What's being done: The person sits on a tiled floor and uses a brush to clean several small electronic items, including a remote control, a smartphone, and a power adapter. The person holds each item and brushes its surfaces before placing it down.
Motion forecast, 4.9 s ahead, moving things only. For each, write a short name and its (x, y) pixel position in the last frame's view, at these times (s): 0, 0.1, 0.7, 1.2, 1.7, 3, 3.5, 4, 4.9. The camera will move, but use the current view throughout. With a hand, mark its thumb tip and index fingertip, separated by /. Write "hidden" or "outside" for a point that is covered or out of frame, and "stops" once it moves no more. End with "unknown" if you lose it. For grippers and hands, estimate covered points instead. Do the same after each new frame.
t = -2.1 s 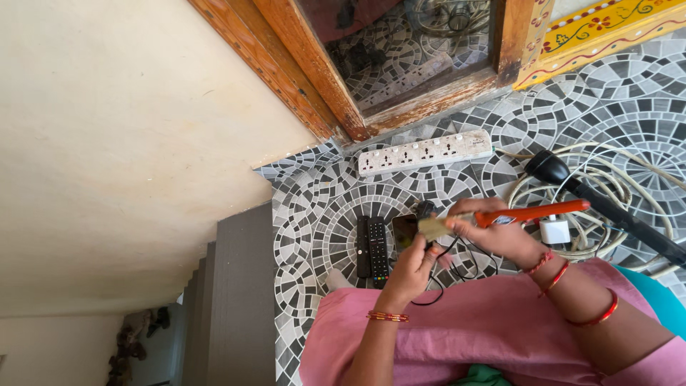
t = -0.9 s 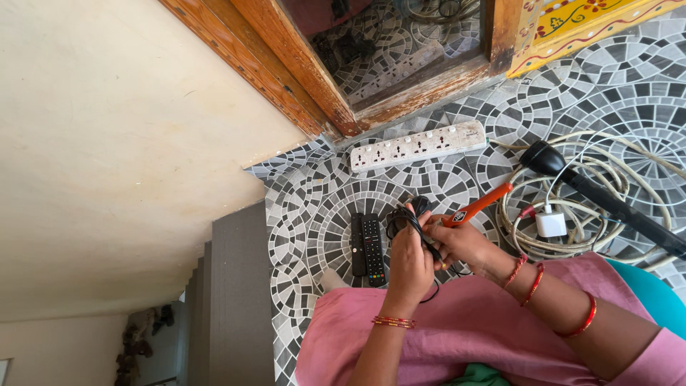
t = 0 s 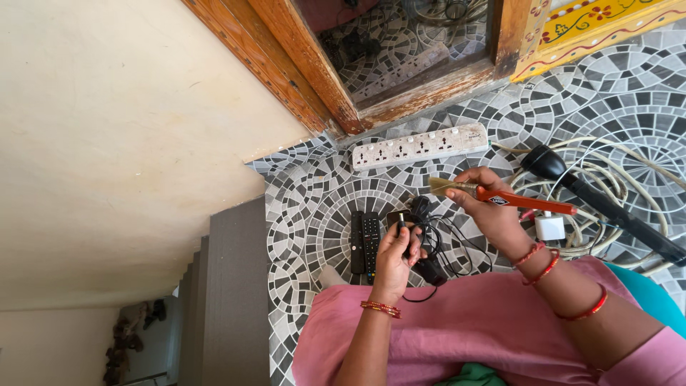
orange-handled paintbrush: (502, 198) (488, 211) (473, 221) (462, 232) (470, 228) (464, 216) (461, 214) (453, 211) (467, 199)
black power adapter with cable: (429, 268) (424, 268) (415, 269) (406, 256) (413, 261) (403, 255) (395, 265) (394, 249) (422, 238)
left hand: (406, 229)/(419, 231) (414, 232)/(422, 229) (393, 231)/(393, 223) (384, 224)/(386, 217) (400, 228)/(401, 218) (358, 225)/(365, 221) (338, 229)/(352, 223) (327, 231)/(338, 224) (394, 231)/(402, 224)
right hand: (448, 194)/(454, 185) (438, 213)/(438, 200) (439, 252)/(434, 244) (426, 263)/(420, 257) (426, 236)/(428, 222) (428, 230)/(421, 221) (433, 239)/(429, 239) (420, 227)/(413, 233) (434, 207)/(426, 216)

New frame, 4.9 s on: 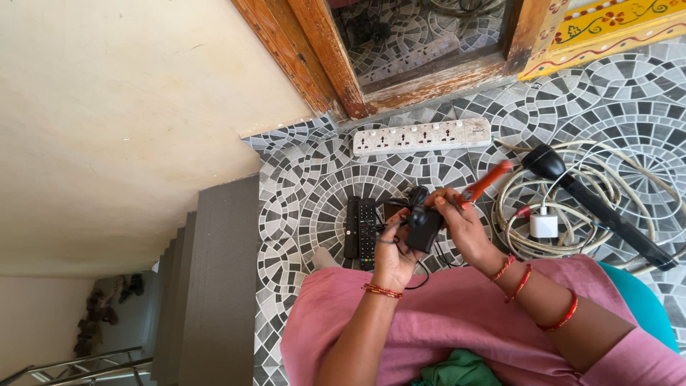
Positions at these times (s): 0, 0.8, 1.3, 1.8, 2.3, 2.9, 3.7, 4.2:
orange-handled paintbrush: (473, 192) (492, 222) (436, 295) (450, 259) (431, 276) (448, 269) (460, 232) (463, 212)
black power adapter with cable: (422, 228) (397, 220) (386, 227) (387, 253) (392, 251) (377, 237) (390, 242) (395, 266)
left hand: (395, 219)/(403, 213) (379, 213)/(381, 208) (373, 216)/(383, 215) (331, 209)/(346, 209) (367, 213)/(379, 216) (328, 208)/(344, 210) (331, 203)/(349, 207) (344, 206)/(363, 219)
right hand: (438, 198)/(429, 206) (427, 220)/(436, 209) (401, 284)/(397, 265) (405, 264)/(404, 244) (404, 262)/(396, 250) (411, 272)/(398, 249) (422, 243)/(418, 239) (427, 228)/(424, 226)

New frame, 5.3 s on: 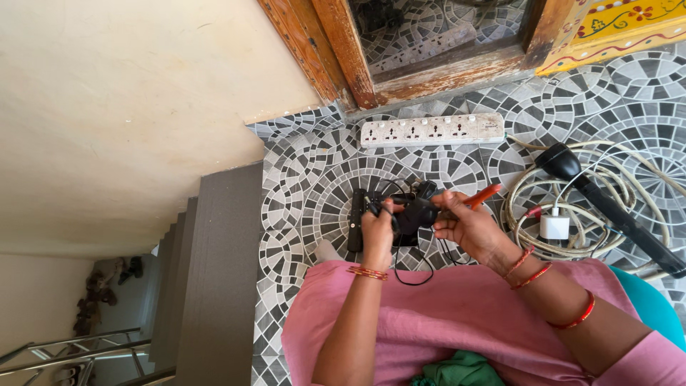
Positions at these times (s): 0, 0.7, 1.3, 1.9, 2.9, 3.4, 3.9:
orange-handled paintbrush: (468, 204) (487, 197) (491, 199) (477, 201) (453, 230) (480, 219) (469, 231)
black power adapter with cable: (416, 217) (417, 227) (412, 228) (390, 221) (392, 208) (389, 216) (387, 216)
left hand: (390, 198)/(401, 206) (406, 204)/(407, 210) (405, 210)/(399, 219) (374, 201)/(383, 205) (372, 203)/(388, 200) (368, 206)/(391, 209) (364, 209)/(387, 208)
right hand: (452, 193)/(437, 203) (468, 186)/(442, 199) (454, 191)/(453, 184) (441, 210)/(435, 208) (420, 237)/(415, 224) (441, 224)/(435, 216) (430, 233)/(427, 220)

